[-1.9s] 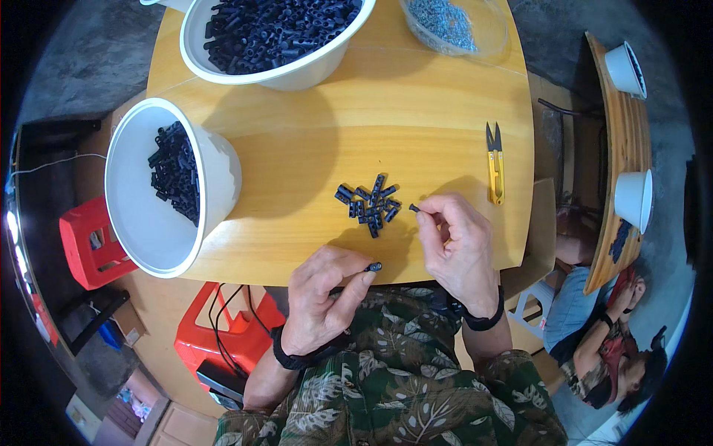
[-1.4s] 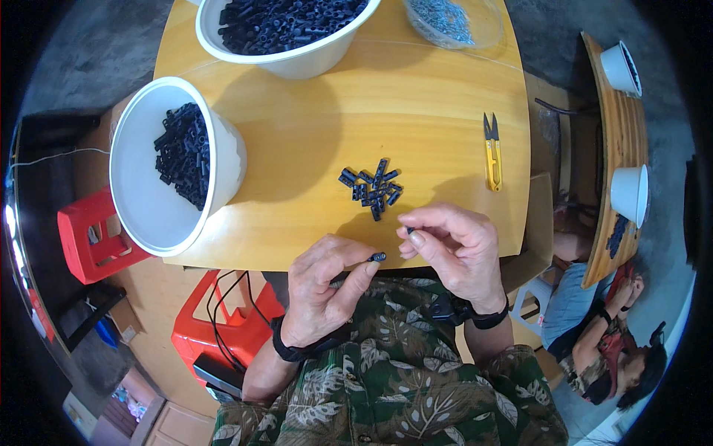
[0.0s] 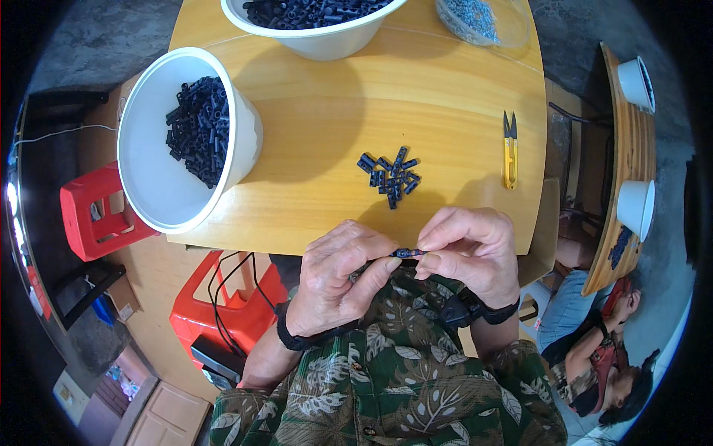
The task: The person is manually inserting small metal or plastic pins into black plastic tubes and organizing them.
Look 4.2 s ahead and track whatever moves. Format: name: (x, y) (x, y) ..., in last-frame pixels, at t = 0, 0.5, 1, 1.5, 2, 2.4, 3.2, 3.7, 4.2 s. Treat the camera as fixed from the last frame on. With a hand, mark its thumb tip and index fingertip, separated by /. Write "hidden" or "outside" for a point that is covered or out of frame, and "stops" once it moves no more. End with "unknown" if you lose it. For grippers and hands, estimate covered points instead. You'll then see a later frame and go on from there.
black plastic tube: (401, 254) (404, 254) (402, 250) (403, 249) (400, 251) (364, 255) (307, 258) hidden hidden
left hand: (395, 260)/(393, 250) (396, 266)/(396, 254) (394, 261)/(393, 250) (393, 259)/(394, 249) (392, 260)/(394, 242) (395, 284)/(400, 265) (309, 270)/(299, 256) (196, 270)/(197, 258) (304, 210)/(295, 192)
right hand: (424, 262)/(425, 248) (424, 264)/(426, 253) (421, 252)/(419, 242) (418, 247)/(419, 248) (406, 254)/(406, 244) (396, 291)/(365, 257) (409, 246)/(399, 245) (480, 212)/(469, 215) (562, 73)/(556, 72)

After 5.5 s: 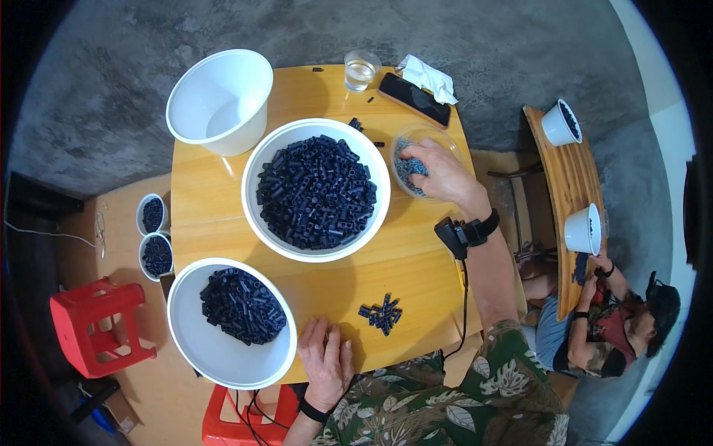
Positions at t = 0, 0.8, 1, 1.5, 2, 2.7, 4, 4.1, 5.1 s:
bunch of small metal springs: (414, 167) (439, 160) (446, 205) (437, 266) (425, 270) stops
left hand: (345, 345)/(337, 329) (342, 345)/(338, 331) (341, 343)/(337, 330) (406, 347)/(400, 318) (423, 318)/(399, 282) (417, 313)/(394, 279) (407, 314)/(393, 283) stops
right hand: (415, 175)/(405, 158) (436, 154)/(435, 148) (440, 202)/(438, 195) (428, 272)/(428, 269) (436, 272)/(432, 264) (439, 309)/(444, 301) (472, 295)/(483, 275) (471, 293)/(483, 273) (419, 324)/(434, 294)

